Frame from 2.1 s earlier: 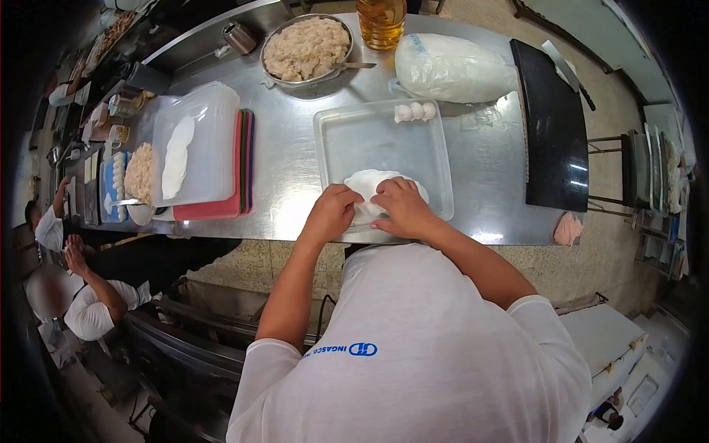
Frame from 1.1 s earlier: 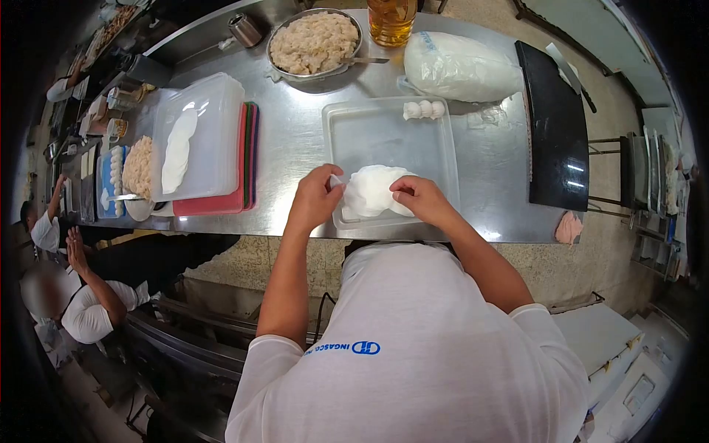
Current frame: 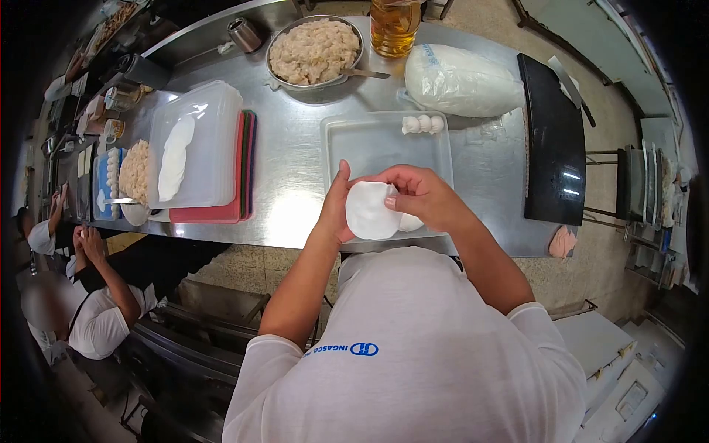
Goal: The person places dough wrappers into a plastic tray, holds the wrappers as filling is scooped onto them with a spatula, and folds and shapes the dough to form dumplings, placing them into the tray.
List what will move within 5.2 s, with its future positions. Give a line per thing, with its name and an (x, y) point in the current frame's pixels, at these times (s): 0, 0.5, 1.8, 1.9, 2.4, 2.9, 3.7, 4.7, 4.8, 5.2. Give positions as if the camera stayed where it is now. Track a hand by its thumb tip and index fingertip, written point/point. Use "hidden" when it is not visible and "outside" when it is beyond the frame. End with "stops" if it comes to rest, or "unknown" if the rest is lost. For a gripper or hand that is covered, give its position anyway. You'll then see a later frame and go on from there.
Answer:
round white dough wrapper: (372, 209) (382, 201) (387, 195) (387, 198) (386, 208) (392, 191) (363, 191) (298, 113) (302, 110) (308, 104)
flat metal spatula: (368, 74) (368, 74) (368, 74) (368, 74) (368, 74) (368, 74) (349, 71) (351, 60) (350, 64) (340, 67)
left hand: (347, 163)/(386, 176) (389, 195)/(393, 181) (402, 200)/(404, 181) (401, 203)/(401, 181) (391, 218)/(395, 177) (388, 191)/(385, 163) (357, 199)/(363, 197) (283, 105)/(293, 104) (284, 101)/(295, 100) (287, 93)/(300, 93)
right hand: (385, 203)/(371, 185) (403, 193)/(396, 182) (406, 191)/(405, 181) (404, 196)/(403, 183) (396, 205)/(395, 193) (414, 191)/(413, 181) (363, 78)/(367, 75) (381, 53)/(368, 56) (380, 55)/(367, 58) (371, 61)/(361, 63)

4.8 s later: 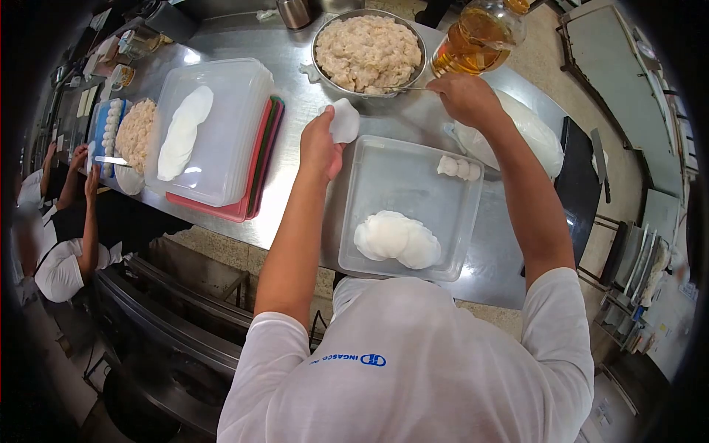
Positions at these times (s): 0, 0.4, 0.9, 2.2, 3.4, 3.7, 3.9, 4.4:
round white dough wrapper: (343, 122) (349, 113) (348, 122) (346, 121) (336, 192) (359, 264) (360, 321) (393, 365)
flat metal spatula: (412, 89) (402, 89) (387, 124) (392, 93) (426, 104) stops
left hand: (327, 108)/(337, 108) (331, 96)/(343, 97) (322, 107)/(346, 106) (326, 104)/(342, 103) (284, 182)/(331, 162) (345, 329)/(366, 221) (385, 349)/(367, 278) (414, 369)/(419, 342)
right hand: (447, 90)/(432, 86) (437, 93)/(424, 90) (433, 128)/(422, 123) (439, 87)/(429, 85) (374, 207)/(369, 204) (393, 274)/(408, 259) (391, 343)/(410, 313) (429, 362)/(441, 365)

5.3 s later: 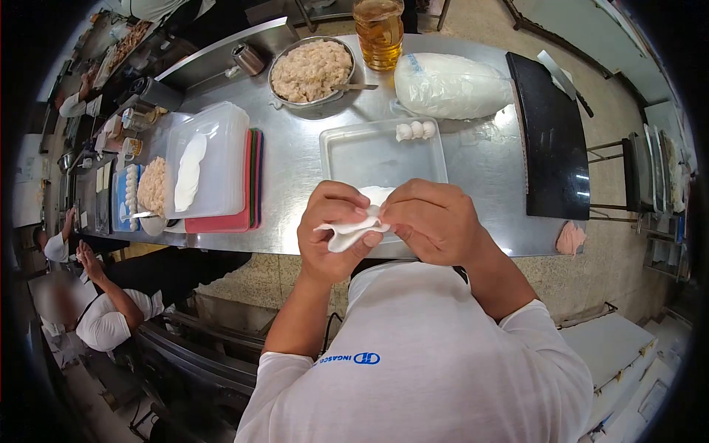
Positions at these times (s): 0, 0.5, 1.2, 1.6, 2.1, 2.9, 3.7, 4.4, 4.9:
round white dough wrapper: (354, 229) (360, 215) (362, 208) (366, 205) (373, 202) (384, 185) (390, 133) stops
round white dough wrapper: hidden hidden hidden hidden hidden hidden (368, 202) (374, 211) (378, 214)
left hand: (382, 235)/(369, 209) (378, 223)/(363, 198) (374, 215)/(361, 190) (368, 214)/(357, 190) (370, 213)/(365, 195) (371, 189)/(377, 161) (358, 208)/(348, 189) (369, 210)/(367, 192) (375, 213)/(377, 197)
right hand: (390, 226)/(386, 216) (377, 210)/(374, 196) (378, 208)/(370, 195) (381, 209)/(375, 199) (377, 206)/(374, 200) (383, 198)/(377, 174) (395, 136)/(392, 127) (378, 218)/(387, 217) (379, 215)/(394, 218)

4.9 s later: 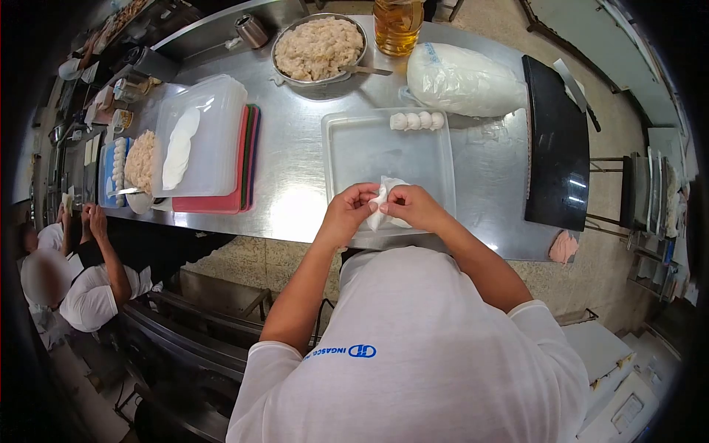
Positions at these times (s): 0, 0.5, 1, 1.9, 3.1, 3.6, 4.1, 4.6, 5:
round white dough wrapper: (378, 206) (375, 205) (379, 202) (422, 178) (319, 103) (323, 100) (317, 105) (316, 106) (320, 102)
flat metal spatula: (369, 71) (369, 71) (369, 71) (369, 71) (351, 56) (349, 63) (348, 85) (355, 50) (349, 66)
left hand: (376, 206)/(379, 189) (371, 204)/(374, 188) (369, 204)/(370, 187) (365, 191)/(358, 177) (296, 97)/(309, 91) (296, 92)/(312, 85) (285, 102)/(311, 92) (285, 101)/(309, 93) (291, 94)/(314, 87)
right hand: (380, 208)/(394, 212) (378, 210)/(391, 212) (386, 204)/(396, 205) (422, 181)/(424, 165) (376, 45)/(363, 50) (373, 55)/(362, 57) (386, 76)/(373, 75) (377, 45)/(367, 50) (381, 52)/(368, 54)

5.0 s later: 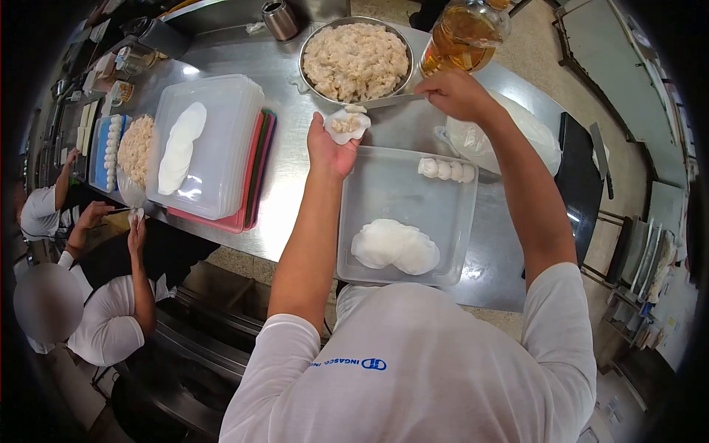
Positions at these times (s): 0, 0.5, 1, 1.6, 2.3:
round white dough wrapper: (347, 125) (360, 136) (336, 148) (403, 240) (458, 359)
flat metal spatula: (392, 100) (399, 127) (402, 106) (428, 106) (428, 106)
left hand: (316, 112)/(343, 106) (321, 118)/(364, 118) (294, 138)/(337, 128) (324, 228)/(412, 210) (466, 374)/(482, 347)
right hand: (432, 92)/(417, 89) (445, 135)/(433, 128) (453, 115)/(441, 108) (426, 253)/(439, 250) (478, 357)/(494, 357)

